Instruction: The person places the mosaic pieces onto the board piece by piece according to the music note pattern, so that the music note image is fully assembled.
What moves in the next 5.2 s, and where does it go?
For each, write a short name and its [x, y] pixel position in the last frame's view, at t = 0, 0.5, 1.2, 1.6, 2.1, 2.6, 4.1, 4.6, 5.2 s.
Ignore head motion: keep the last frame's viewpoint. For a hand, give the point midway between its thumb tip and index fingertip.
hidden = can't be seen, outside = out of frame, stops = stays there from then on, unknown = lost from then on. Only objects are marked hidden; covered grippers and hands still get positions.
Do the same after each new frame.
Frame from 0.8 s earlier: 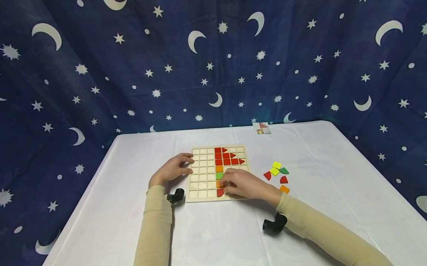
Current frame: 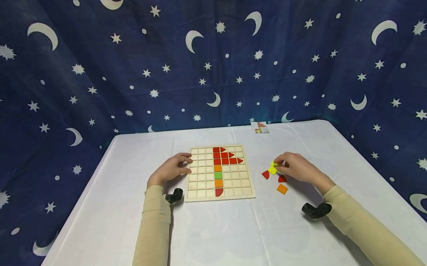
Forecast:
red quarter-circle tile: [266, 174] [266, 174] [266, 174] [266, 174] [266, 174] [266, 174] hidden [259, 168] [255, 168]
right hand: [277, 168] [279, 165] [276, 164] [274, 163] [272, 163] [268, 175] [265, 170] [262, 170] [256, 170]

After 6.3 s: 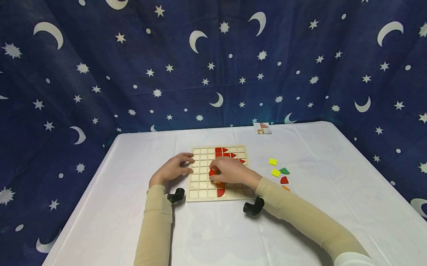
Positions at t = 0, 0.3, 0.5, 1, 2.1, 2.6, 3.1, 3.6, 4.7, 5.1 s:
red quarter-circle tile: [212, 173] [204, 174] [203, 176] stops
red quarter-circle tile: [284, 180] [284, 180] [284, 180] [284, 180] [284, 180] [280, 179] [261, 177] [260, 176] [214, 175] [211, 176]
right hand: [213, 176] [204, 177] [203, 177] [204, 180] [279, 176] [282, 182] [267, 176] [262, 179] [215, 179] [213, 178]

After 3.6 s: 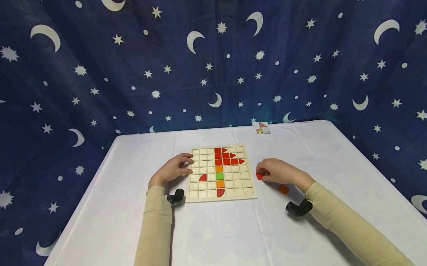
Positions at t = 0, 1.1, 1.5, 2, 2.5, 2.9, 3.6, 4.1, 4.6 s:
red quarter-circle tile: [260, 176] [213, 175] stops
right hand: [261, 179] [214, 179] [213, 179] [213, 179] [212, 180] [215, 177] [261, 166] [274, 174] [273, 174]

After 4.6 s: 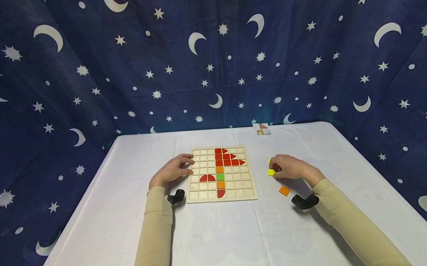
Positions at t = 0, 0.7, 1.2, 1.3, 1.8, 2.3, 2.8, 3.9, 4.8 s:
orange square tile: [284, 191] [284, 191] [284, 191] [284, 191] [273, 184] [249, 180] [216, 183] [203, 186] [202, 186]
right hand: [274, 175] [283, 175] [284, 190] [285, 193] [275, 186] [248, 182] [215, 185] [203, 188] [204, 186]

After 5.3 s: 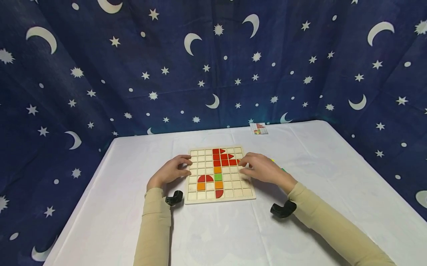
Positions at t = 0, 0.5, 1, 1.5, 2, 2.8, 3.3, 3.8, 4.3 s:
yellow square tile: [270, 171] [270, 171] [269, 170] [264, 167] [232, 172] [209, 185] stops
right hand: [241, 170] [271, 172] [271, 173] [267, 170] [233, 175] [212, 187] [211, 187] [229, 175] [282, 173]

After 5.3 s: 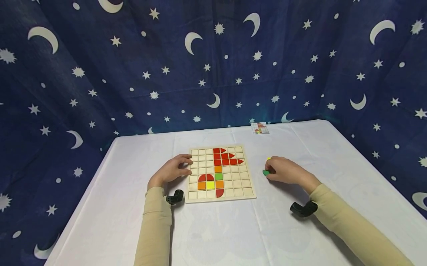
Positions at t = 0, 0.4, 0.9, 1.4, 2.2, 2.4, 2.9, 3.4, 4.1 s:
yellow square tile: [269, 158] [269, 158] [269, 158] [269, 158] [269, 158] [269, 158] [270, 159] [270, 159] [247, 163]
green quarter-circle tile: [266, 173] [226, 185] [202, 193] stops
right hand: [269, 176] [228, 188] [205, 197] [205, 196] [206, 196] [206, 193] [261, 157] [274, 161] [249, 166]

